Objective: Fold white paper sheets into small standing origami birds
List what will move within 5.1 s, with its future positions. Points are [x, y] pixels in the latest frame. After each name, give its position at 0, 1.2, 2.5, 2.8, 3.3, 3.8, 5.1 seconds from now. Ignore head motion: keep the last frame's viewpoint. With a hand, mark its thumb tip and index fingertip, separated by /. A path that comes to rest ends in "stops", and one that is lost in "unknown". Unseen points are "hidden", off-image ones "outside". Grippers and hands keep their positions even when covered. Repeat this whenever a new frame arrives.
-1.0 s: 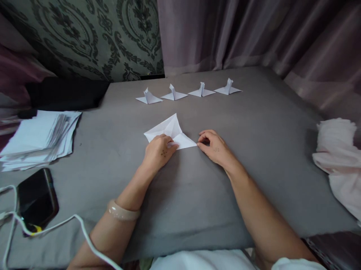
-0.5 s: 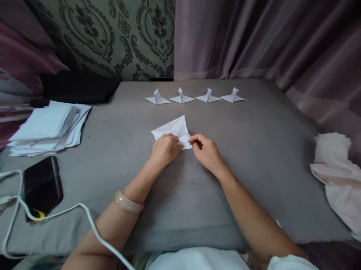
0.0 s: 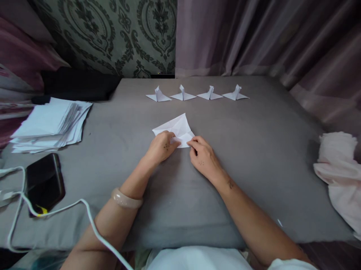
left hand: [179, 142]/[175, 144] [178, 148]/[176, 149] [172, 141]/[160, 130] [171, 141]/[165, 140] [180, 146]/[184, 145] [182, 148]/[184, 148] [185, 148]/[182, 151]
right hand: [194, 148]/[185, 145] [188, 145]/[185, 143] [186, 145]/[186, 143] [187, 145]/[185, 143] [188, 145]/[187, 144] [188, 146]/[188, 145] [191, 141]/[193, 146]

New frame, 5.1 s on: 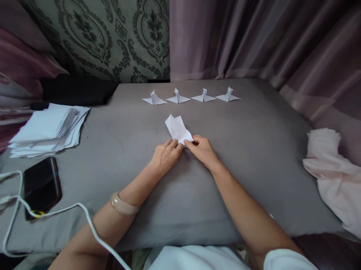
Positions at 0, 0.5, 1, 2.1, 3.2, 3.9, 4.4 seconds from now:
left hand: [180, 148]/[178, 151] [180, 152]/[180, 151] [181, 151]/[183, 149] [180, 152]/[186, 147] [173, 151]/[179, 149] [166, 143]/[171, 132] [169, 146]/[174, 148]
right hand: [185, 141]/[188, 146] [188, 141]/[184, 139] [193, 142]/[192, 137] [191, 143]/[186, 142] [192, 145]/[191, 139] [190, 143]/[186, 141] [193, 137]/[186, 140]

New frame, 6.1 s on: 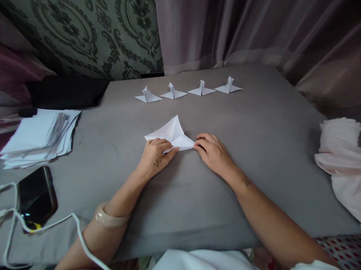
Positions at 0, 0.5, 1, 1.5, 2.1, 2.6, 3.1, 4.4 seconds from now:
left hand: [178, 148]/[174, 152] [178, 146]/[176, 147] [178, 146]/[176, 147] [179, 146]/[176, 146] [174, 150]/[170, 151] [162, 150]/[162, 154] [171, 151]/[170, 149] [174, 146]/[173, 145]
right hand: [196, 146]/[194, 147] [196, 145]/[195, 148] [199, 144]/[198, 148] [202, 140]/[197, 137] [190, 148]/[182, 149] [190, 148]/[182, 149] [189, 149]/[180, 148] [189, 150]/[178, 149]

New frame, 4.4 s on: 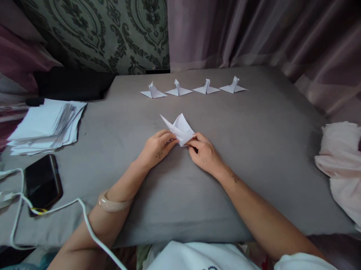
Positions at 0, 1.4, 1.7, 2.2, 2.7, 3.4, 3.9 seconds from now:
left hand: [178, 142]/[177, 141] [181, 152]/[187, 146] [183, 155]/[190, 145] [181, 153]/[186, 149] [176, 151]/[184, 149] [173, 139]/[164, 117] [178, 147]/[176, 149]
right hand: [192, 146]/[181, 145] [200, 141]/[201, 146] [204, 140]/[206, 145] [190, 145]/[188, 143] [189, 145]/[189, 141] [195, 138]/[190, 138] [194, 147]/[193, 147]

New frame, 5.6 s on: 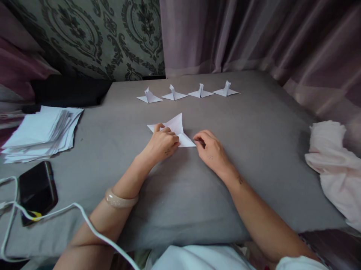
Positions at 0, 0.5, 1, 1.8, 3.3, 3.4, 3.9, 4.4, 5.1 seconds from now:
left hand: [179, 142]/[174, 148] [164, 142]/[165, 141] [171, 139]/[165, 116] [173, 149]/[179, 146] [173, 150]/[181, 146] [174, 151]/[182, 146] [180, 155]/[186, 146] [189, 159]/[192, 145] [159, 144]/[158, 120]
right hand: [198, 142]/[192, 141] [189, 148]/[178, 145] [188, 150]/[177, 143] [189, 151]/[178, 146] [192, 142]/[195, 135] [193, 142]/[196, 135] [195, 143]/[194, 136] [196, 143]/[195, 136] [183, 157]/[169, 155]

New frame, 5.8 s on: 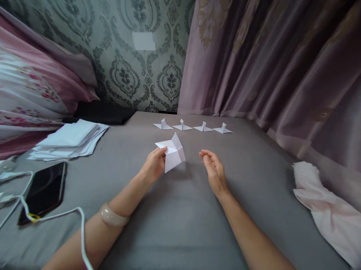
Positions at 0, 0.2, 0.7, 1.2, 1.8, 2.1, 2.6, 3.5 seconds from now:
partly folded white paper: [173, 151] [180, 157] [182, 165] [189, 160] [191, 163] [191, 168] [189, 169] [192, 171]
left hand: [168, 148]/[171, 146] [173, 153]/[178, 151] [180, 156]/[183, 156] [184, 160]/[181, 151] [186, 165]/[188, 163] [189, 168]/[188, 168] [190, 164]/[184, 164] [192, 167]/[193, 165]
right hand: [207, 155]/[204, 152] [196, 163]/[195, 154] [191, 167]/[190, 160] [199, 163]/[196, 159] [197, 164]/[196, 163] [197, 166]/[196, 165] [197, 166]/[194, 168] [193, 168]/[198, 159]

